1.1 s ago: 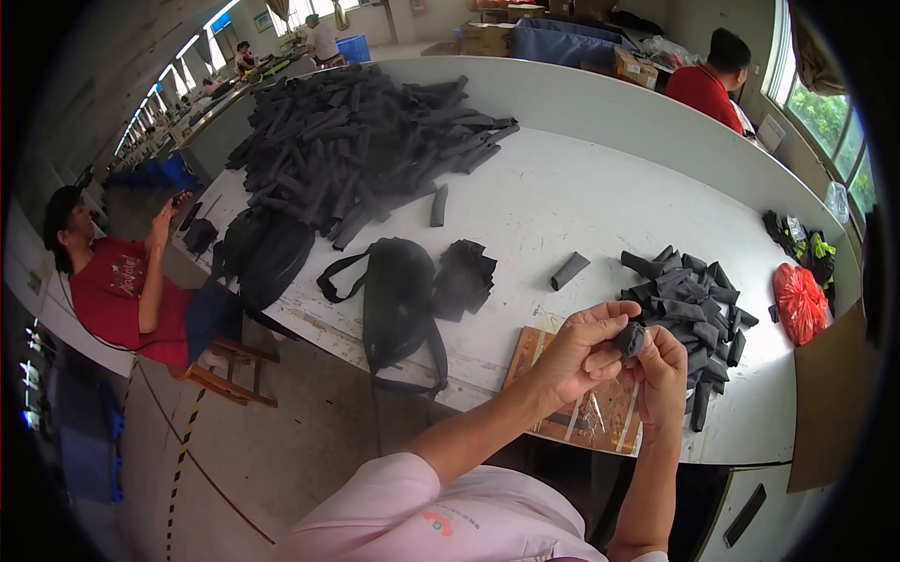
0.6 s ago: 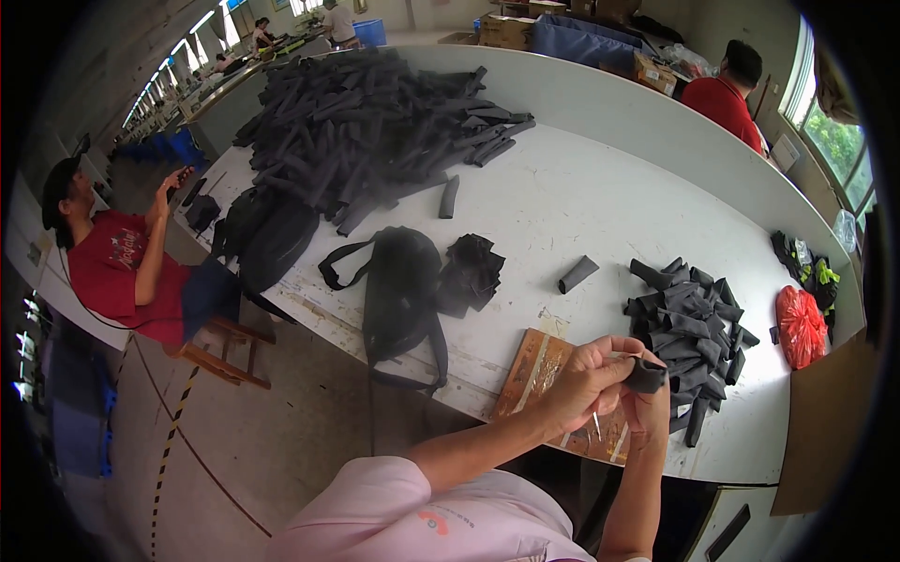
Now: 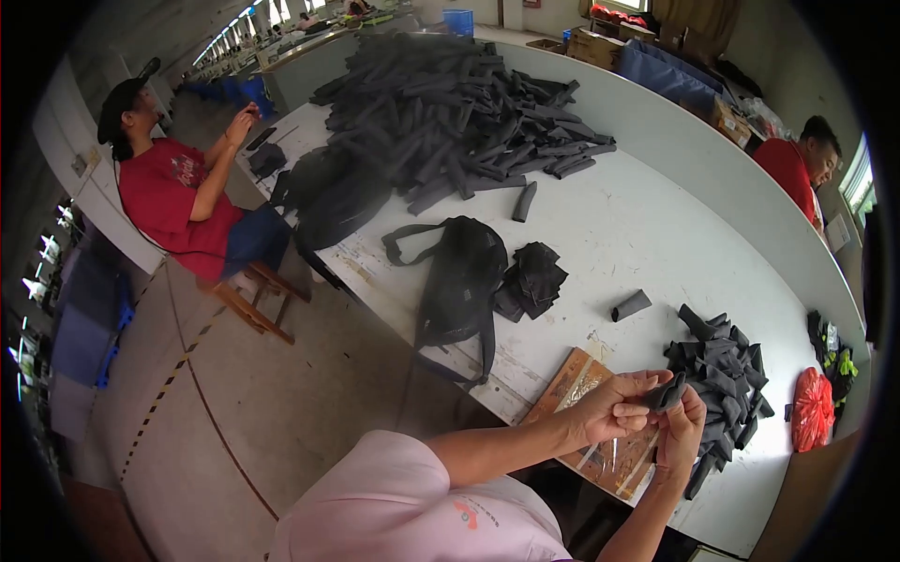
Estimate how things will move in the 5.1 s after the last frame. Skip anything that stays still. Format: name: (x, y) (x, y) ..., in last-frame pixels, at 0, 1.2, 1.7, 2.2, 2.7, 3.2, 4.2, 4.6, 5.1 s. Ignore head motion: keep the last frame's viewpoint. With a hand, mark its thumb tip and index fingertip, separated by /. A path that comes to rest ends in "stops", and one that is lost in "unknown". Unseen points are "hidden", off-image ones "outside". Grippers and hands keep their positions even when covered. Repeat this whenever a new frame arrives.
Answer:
dark gray fabric sleeve: (667, 393) hidden (648, 411) (642, 422) (642, 384) (647, 411) (641, 397) (638, 399) (771, 380)
left hand: (648, 379)/(660, 381) (741, 554)/(759, 517) (653, 389)/(667, 374) (646, 419)/(649, 412) (633, 390)/(634, 384) (661, 427)/(662, 425) (652, 369)/(659, 378) (652, 381)/(658, 384) (582, 315)/(579, 304)
right hand: (668, 394)/(661, 401) (646, 416)/(640, 417) (644, 411)/(642, 407) (635, 416)/(635, 416) (634, 414)/(650, 407) (627, 426)/(632, 422) (617, 425)/(630, 426) (611, 420)/(623, 425) (737, 394)/(710, 411)

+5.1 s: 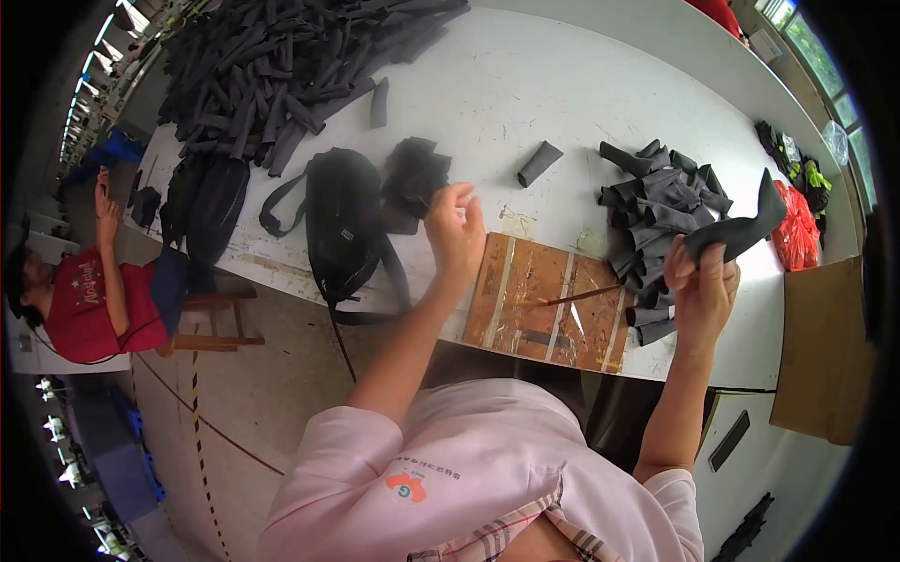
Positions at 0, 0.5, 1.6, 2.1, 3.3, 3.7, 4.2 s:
dark gray fabric sleeve: (413, 169) (447, 171) (382, 173) (393, 177) (645, 421) (638, 418) (616, 406)
left hand: (477, 200)/(470, 190) (438, 189)/(421, 175) (381, 168)/(366, 183) (394, 170)/(383, 178) (620, 385)/(623, 371) (593, 428)/(617, 405) (599, 393)/(603, 388)
right hand: (700, 253)/(671, 275) (633, 315)/(611, 328) (717, 429)/(732, 440) (717, 429)/(738, 434) (636, 410)/(631, 423) (628, 403)/(623, 408) (601, 406)/(606, 412)

